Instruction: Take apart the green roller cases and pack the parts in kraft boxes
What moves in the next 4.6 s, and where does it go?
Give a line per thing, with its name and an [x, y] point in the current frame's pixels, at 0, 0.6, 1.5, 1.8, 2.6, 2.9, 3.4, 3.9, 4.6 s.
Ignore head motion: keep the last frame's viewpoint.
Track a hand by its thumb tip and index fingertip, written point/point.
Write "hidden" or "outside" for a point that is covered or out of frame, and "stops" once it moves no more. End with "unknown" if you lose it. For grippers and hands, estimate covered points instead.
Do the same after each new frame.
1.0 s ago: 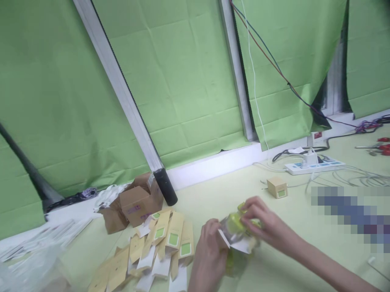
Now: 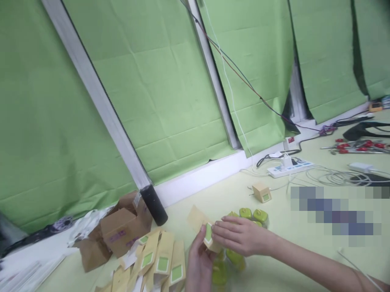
kraft box with green label: [205, 230] [141, 253] hidden hidden hidden hidden hidden hidden hidden
kraft box with green label: [261, 192] [264, 194] [211, 249] [213, 248] [190, 219] [182, 213] [191, 223] stops
green roller case: hidden hidden hidden hidden [219, 282] [219, 282] [221, 278] [213, 246] [206, 224]
left hand: [206, 228]/[209, 225] [143, 233]/[118, 236] [202, 264]/[207, 237] [199, 263]/[200, 242] [189, 221]/[190, 221] [180, 205]/[179, 204] [213, 270]/[207, 241] outside/[209, 264] [220, 260]/[209, 247]
right hand: [225, 244]/[214, 245] [256, 189]/[253, 184] [217, 250]/[217, 249] [213, 228]/[216, 234] [206, 220]/[196, 223] [215, 214]/[211, 217] [232, 271]/[223, 258] [213, 228]/[210, 235] [213, 219]/[212, 224]

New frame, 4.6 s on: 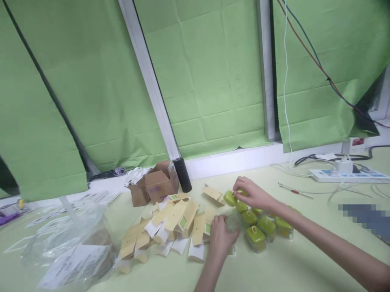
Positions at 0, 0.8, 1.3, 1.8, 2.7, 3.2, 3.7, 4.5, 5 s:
green roller case: [231, 198] hidden hidden hidden [343, 232] stops
green roller case: [255, 237] [265, 256] [271, 232] [335, 249] [308, 233] stops
green roller case: [249, 217] [251, 235] [252, 237] [306, 244] [311, 252] stops
green roller case: hidden hidden hidden [250, 218] [251, 212] [277, 264] [288, 206] hidden hidden
green roller case: hidden hidden hidden [267, 225] [267, 225] [267, 225] [267, 225] [269, 200] [284, 207]
clear plastic cover: hidden hidden hidden hidden hidden [275, 275] [277, 267] [273, 259] [273, 259]
left hand: [238, 231]/[227, 218] [251, 247]/[252, 234] [261, 254]/[254, 229] [257, 243]/[241, 214] [255, 222]/[248, 208] [283, 287]/[273, 256] [284, 284]/[274, 256] [273, 236]/[260, 211] [297, 236]/[284, 214]
right hand: [238, 196]/[236, 200] [261, 240]/[264, 246] [254, 222]/[257, 226] [305, 226]/[312, 236] [308, 197]/[308, 203] [274, 192]/[272, 192] [286, 196]/[283, 208] [274, 194]/[280, 200] [286, 216]/[290, 219]

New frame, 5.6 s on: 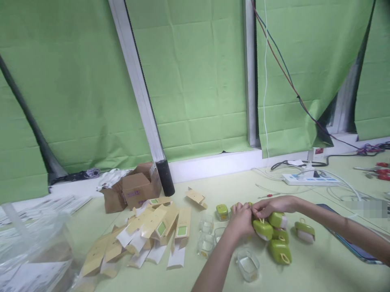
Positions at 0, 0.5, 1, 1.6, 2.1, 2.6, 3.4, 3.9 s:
green roller case: [277, 220] [280, 198] [293, 209] stops
green roller case: [263, 229] [261, 196] [278, 211] stops
green roller case: [250, 209] [250, 209] [250, 209] [250, 209] [250, 209] hidden hidden [266, 198]
green roller case: [265, 214] [265, 214] [265, 214] [265, 214] hidden hidden [264, 211] [254, 192]
green roller case: [237, 209] [237, 209] [237, 209] [237, 209] [236, 210] [237, 205] [238, 197] [238, 197]
left hand: [265, 236]/[259, 216] [266, 241]/[258, 215] [269, 240]/[259, 214] [273, 247]/[258, 222] [241, 196]/[238, 192] [263, 225]/[256, 190] [269, 227]/[263, 207] [252, 219]/[243, 194]
right hand: [260, 219]/[264, 218] [262, 188]/[266, 195] [272, 200]/[276, 203] [267, 199]/[270, 203] [246, 205]/[250, 204] [251, 209]/[251, 205] [255, 204]/[259, 209] [252, 188]/[254, 189]

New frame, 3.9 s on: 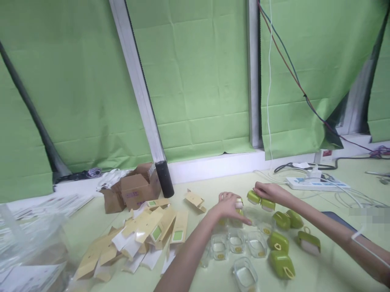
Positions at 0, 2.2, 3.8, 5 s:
green roller case: [254, 197] hidden [255, 210] [255, 210]
green roller case: hidden [233, 212] [223, 263] [218, 261]
left hand: [251, 226]/[243, 199] [233, 213]/[230, 208] [220, 246]/[228, 252] [217, 258]/[223, 255]
right hand: [253, 192]/[255, 193] [230, 204]/[230, 200] unknown

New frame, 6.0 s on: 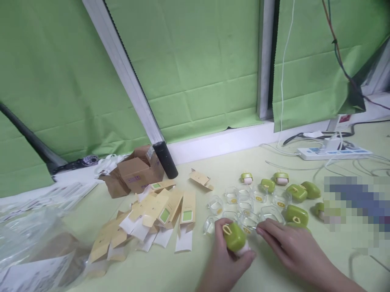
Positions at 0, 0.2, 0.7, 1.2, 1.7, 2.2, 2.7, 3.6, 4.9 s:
green roller case: [235, 238] [243, 243] [229, 232] [236, 242] [233, 243] hidden hidden hidden hidden
green roller case: [303, 260] [303, 260] [303, 260] [303, 260] [300, 262] [254, 241] [229, 245] [231, 242] [248, 249]
red-handled screwdriver: [259, 230] [261, 228] [244, 235] [254, 241] [277, 236] [273, 235] [250, 241] [260, 250] [270, 248]
left hand: [253, 254]/[234, 228] [250, 253]/[243, 235] [231, 235]/[224, 215] [249, 255]/[238, 234] [234, 252]/[238, 232] [266, 256]/[247, 225] [244, 248]/[231, 230] [250, 248]/[231, 230] [245, 244]/[245, 244]
right hand: [262, 233]/[260, 239] [265, 229]/[261, 235] [239, 241]/[244, 255] [246, 261]/[243, 255] [278, 244]/[273, 237] [265, 239]/[255, 222] [251, 247]/[248, 254] [250, 248]/[248, 260] [251, 263]/[250, 246]

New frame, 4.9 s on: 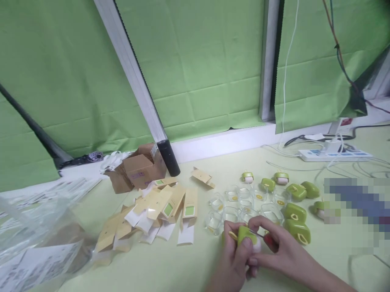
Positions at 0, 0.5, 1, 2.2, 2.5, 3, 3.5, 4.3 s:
green roller case: [297, 231] [297, 231] [297, 231] [297, 231] [297, 231] [299, 232] [301, 232] [236, 216]
green roller case: [247, 238] [234, 228] [245, 244] [247, 227] [245, 228] [233, 243] [236, 246] [248, 256]
pink roller insert: [256, 245] [244, 235] [246, 236] hidden hidden [256, 242] stops
left hand: [245, 234]/[245, 236] [234, 223]/[230, 217] [266, 263]/[240, 221] unknown
right hand: [250, 253]/[250, 238] [265, 246]/[260, 236] [246, 237]/[242, 239] [247, 237]/[246, 240] [257, 235]/[258, 237] [277, 228]/[274, 236] [292, 224]/[283, 214] [251, 221]/[251, 221]

